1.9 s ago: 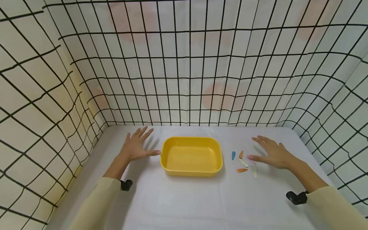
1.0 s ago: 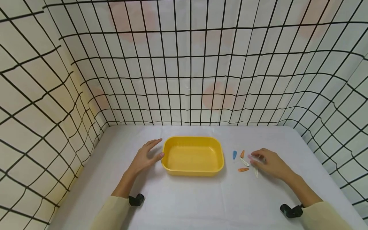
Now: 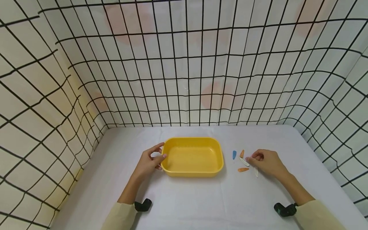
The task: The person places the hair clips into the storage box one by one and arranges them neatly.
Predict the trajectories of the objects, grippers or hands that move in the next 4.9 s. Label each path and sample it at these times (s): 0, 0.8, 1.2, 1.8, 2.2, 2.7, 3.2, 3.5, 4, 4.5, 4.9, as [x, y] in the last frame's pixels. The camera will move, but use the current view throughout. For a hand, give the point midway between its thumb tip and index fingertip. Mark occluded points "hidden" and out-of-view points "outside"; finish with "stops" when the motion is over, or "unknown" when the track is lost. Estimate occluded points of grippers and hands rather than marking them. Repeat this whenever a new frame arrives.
pink hair clip: [252, 157] [252, 154] [251, 152] [236, 144] [222, 144] [200, 146] [184, 152] [177, 158] [172, 161] stops
right hand: [252, 159] [255, 157] [254, 152] [239, 143] [224, 141] [203, 145] [187, 150] [180, 155] [176, 160] [176, 160] [179, 158]

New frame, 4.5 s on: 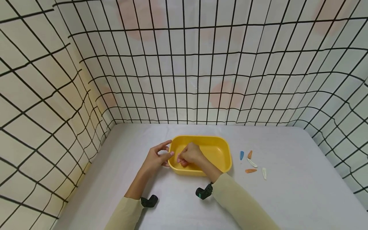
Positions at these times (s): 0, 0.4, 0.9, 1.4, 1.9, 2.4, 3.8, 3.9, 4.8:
right hand: [182, 158] [186, 156] [200, 149] [223, 142] [241, 142] [251, 145] [255, 154] stops

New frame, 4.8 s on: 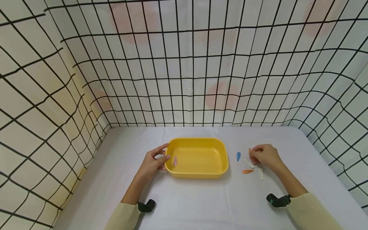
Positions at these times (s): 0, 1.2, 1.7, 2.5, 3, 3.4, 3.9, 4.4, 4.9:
orange hair clip: [250, 151] [233, 144] [220, 145] [204, 148] [195, 152] [187, 157] [181, 160] stops
right hand: [253, 153] [235, 143] [221, 144] [206, 146] [197, 151] [190, 155] [184, 157] stops

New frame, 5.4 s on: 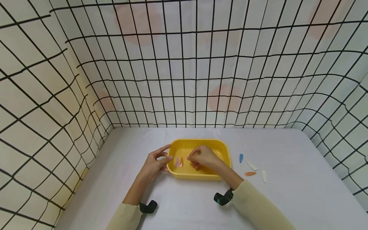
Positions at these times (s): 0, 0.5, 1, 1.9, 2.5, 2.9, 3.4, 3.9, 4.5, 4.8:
white hair clip: [252, 166] [252, 166] [252, 166] [252, 166] [252, 166] [251, 165] [252, 163] [248, 158] [240, 151] [232, 150]
right hand: [191, 157] [201, 152] [220, 144] [250, 156] [252, 165] [252, 165] [254, 161] [249, 156] [242, 149] [234, 148]

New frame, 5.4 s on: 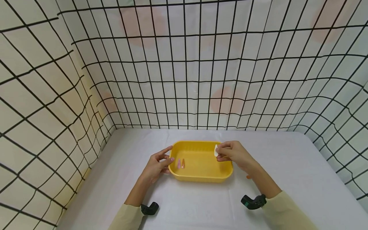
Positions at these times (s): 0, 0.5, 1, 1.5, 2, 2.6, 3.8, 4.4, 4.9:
white hair clip: [216, 151] [205, 152] [196, 155] [190, 161] [188, 163] stops
right hand: [218, 150] [208, 152] [198, 156] [192, 161] [191, 163] [191, 163] [224, 152] [250, 159] [263, 169]

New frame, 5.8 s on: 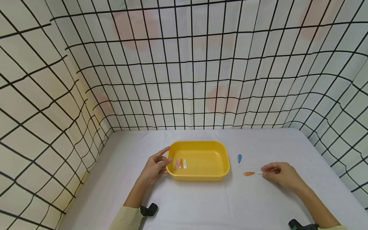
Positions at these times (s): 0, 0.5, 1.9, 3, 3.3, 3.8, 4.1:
white hair clip: [262, 173] [262, 169] [258, 157] [232, 151] [224, 151] [209, 151] [200, 153]
right hand: [264, 172] [264, 172] [260, 155] [234, 150] [226, 149] [211, 150] [202, 152]

